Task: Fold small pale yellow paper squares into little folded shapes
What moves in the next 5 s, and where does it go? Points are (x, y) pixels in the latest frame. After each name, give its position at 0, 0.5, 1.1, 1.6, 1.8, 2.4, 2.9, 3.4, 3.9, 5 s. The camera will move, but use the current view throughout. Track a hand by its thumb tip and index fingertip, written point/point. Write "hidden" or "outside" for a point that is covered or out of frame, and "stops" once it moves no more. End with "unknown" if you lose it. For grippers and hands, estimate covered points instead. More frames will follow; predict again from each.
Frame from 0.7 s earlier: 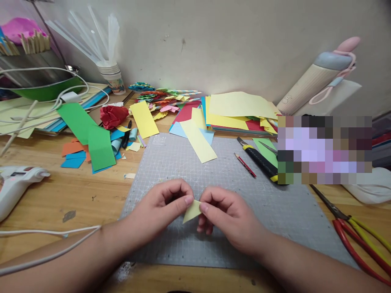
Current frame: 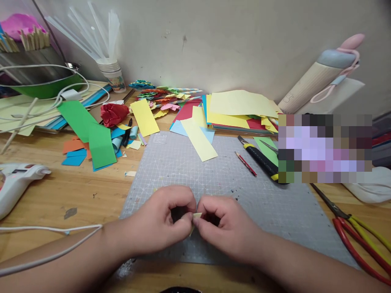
small pale yellow folded paper: (196, 217) (203, 200) (201, 199) (199, 198) (201, 201) (199, 207) (195, 206) (198, 201) (207, 213) (194, 198)
left hand: (189, 218)/(188, 223) (187, 196)/(184, 203) (192, 218)/(188, 229) (193, 194)/(187, 206) (197, 201)/(196, 207) (200, 206)/(199, 198) (197, 195)/(189, 202) (194, 194)/(196, 188) (192, 204)/(200, 204) (190, 202)/(188, 210)
right hand: (196, 222)/(206, 231) (206, 196)/(213, 207) (206, 219)/(208, 229) (203, 192)/(201, 196) (201, 188)/(203, 201) (197, 193)/(202, 206) (199, 193)/(198, 201) (197, 193)/(203, 206) (196, 192)/(198, 193) (200, 205)/(200, 211)

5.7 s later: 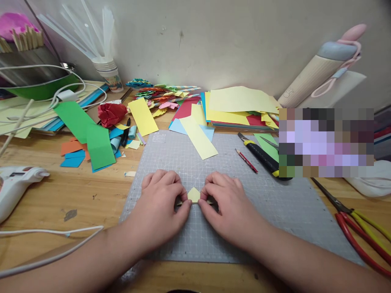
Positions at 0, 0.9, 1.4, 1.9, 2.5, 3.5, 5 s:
left hand: (187, 198)/(185, 203) (186, 197)/(182, 204) (182, 197)/(190, 200) (181, 199)/(195, 207) (182, 200)/(194, 208) (182, 208)/(175, 222) (186, 199)/(183, 204)
right hand: (203, 196)/(204, 204) (205, 197)/(207, 203) (208, 196)/(209, 203) (212, 211)/(206, 213) (226, 225)/(214, 217) (223, 220)/(213, 218) (199, 200)/(200, 205)

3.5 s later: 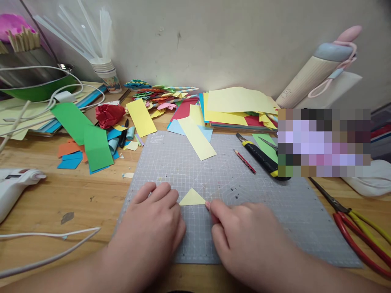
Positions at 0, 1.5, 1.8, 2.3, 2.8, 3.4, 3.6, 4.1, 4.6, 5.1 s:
left hand: (180, 209)/(174, 223) (184, 201)/(182, 206) (185, 198)/(182, 204) (184, 199)/(181, 205) (186, 203)/(184, 204) (182, 208)/(189, 213) (182, 209)/(189, 215) (190, 204)/(189, 211) (190, 202)/(191, 207) (187, 204)/(185, 211)
right hand: (221, 221)/(211, 219) (198, 202)/(198, 206) (197, 201)/(198, 207) (197, 199)/(198, 206) (197, 200)/(198, 206) (198, 200)/(198, 205) (201, 200)/(200, 202) (208, 204)/(204, 206) (206, 203)/(205, 209) (200, 210)/(200, 211)

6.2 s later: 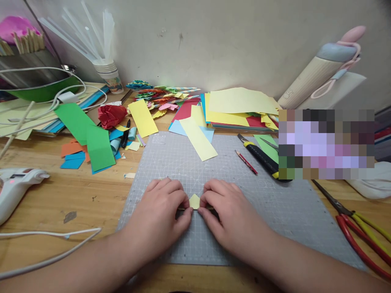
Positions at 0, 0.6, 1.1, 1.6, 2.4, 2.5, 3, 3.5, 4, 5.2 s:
left hand: (189, 205)/(188, 212) (189, 202)/(186, 208) (184, 200)/(182, 208) (183, 201)/(192, 208) (192, 211)/(186, 219) (189, 209)/(182, 222) (182, 210)/(174, 225) (188, 204)/(188, 208) (193, 205)/(198, 210) (199, 206)/(186, 216)
right hand: (202, 206)/(202, 212) (205, 201)/(207, 208) (204, 200)/(206, 207) (208, 201)/(209, 206) (205, 222)/(197, 205) (208, 223)/(198, 204) (218, 223)/(212, 223) (207, 202)/(212, 214) (200, 198)/(208, 217) (195, 215)/(208, 227)

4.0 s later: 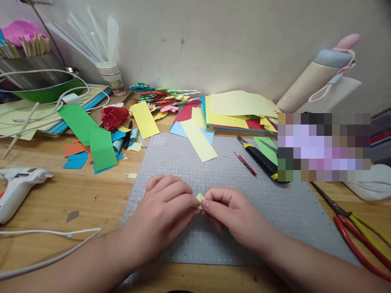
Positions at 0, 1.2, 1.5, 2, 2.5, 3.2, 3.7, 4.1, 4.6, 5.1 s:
small pale yellow folded paper: (200, 200) (198, 204) (200, 204) (198, 191) (198, 201) (201, 216) (192, 195) (193, 197) (192, 197) (193, 200)
left hand: (193, 205)/(198, 209) (200, 205)/(187, 215) (196, 201)/(185, 208) (191, 188)/(186, 195) (184, 203)/(195, 206) (202, 211)/(194, 216) (194, 197)/(186, 206) (194, 200)/(189, 209) (195, 200)/(187, 209) (182, 202)/(188, 206)
right hand: (200, 198)/(208, 216) (195, 214)/(208, 226) (197, 214)/(210, 228) (199, 198)/(207, 212) (205, 187)/(203, 197) (199, 201)/(204, 213) (203, 211)/(196, 210) (207, 206)/(194, 209) (202, 205)/(196, 209) (200, 207)/(197, 212)

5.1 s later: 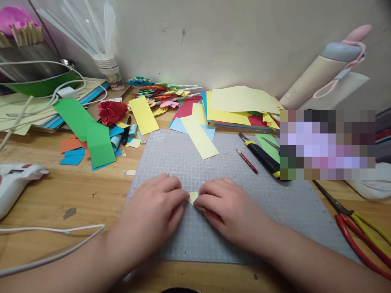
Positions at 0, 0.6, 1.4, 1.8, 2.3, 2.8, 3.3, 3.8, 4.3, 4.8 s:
left hand: (182, 199)/(188, 203) (182, 221)/(191, 213) (186, 222)/(191, 218) (184, 218)/(188, 217) (186, 218)/(189, 220) (187, 219)/(191, 216) (187, 219)/(194, 213) stops
right hand: (201, 205)/(197, 209) (201, 208)/(201, 214) (202, 207)/(205, 213) (202, 208)/(207, 216) (199, 206)/(199, 211) (200, 202)/(200, 208) (201, 197)/(201, 201) (202, 196)/(203, 202) (203, 197)/(203, 201) (204, 196)/(204, 199)

